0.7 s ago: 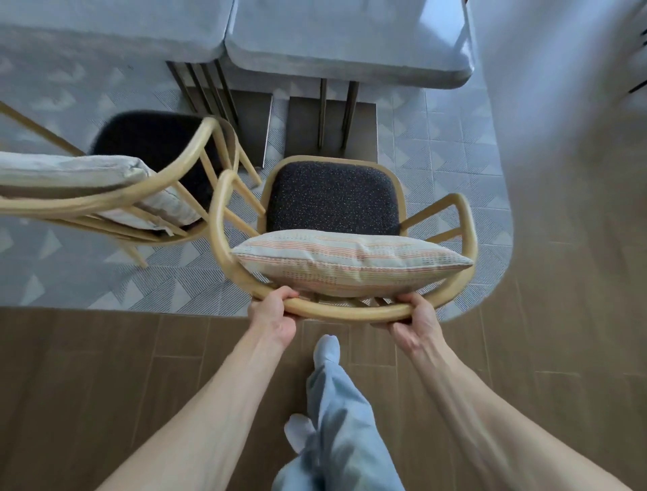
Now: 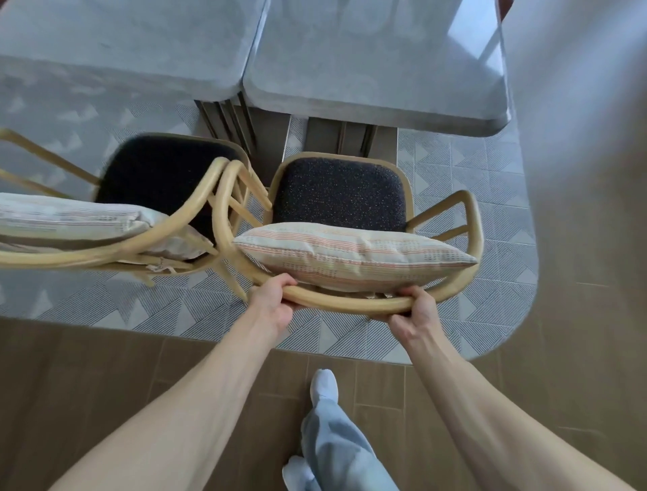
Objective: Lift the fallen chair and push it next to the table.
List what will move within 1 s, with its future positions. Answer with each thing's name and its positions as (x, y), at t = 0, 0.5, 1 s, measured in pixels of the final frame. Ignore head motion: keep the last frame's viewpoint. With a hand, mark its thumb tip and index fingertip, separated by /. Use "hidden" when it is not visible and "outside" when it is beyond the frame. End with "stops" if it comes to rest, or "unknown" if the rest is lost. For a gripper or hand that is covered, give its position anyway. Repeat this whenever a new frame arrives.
left hand: (297, 287)/(286, 277) (302, 276)/(293, 268) (300, 272)/(295, 269)

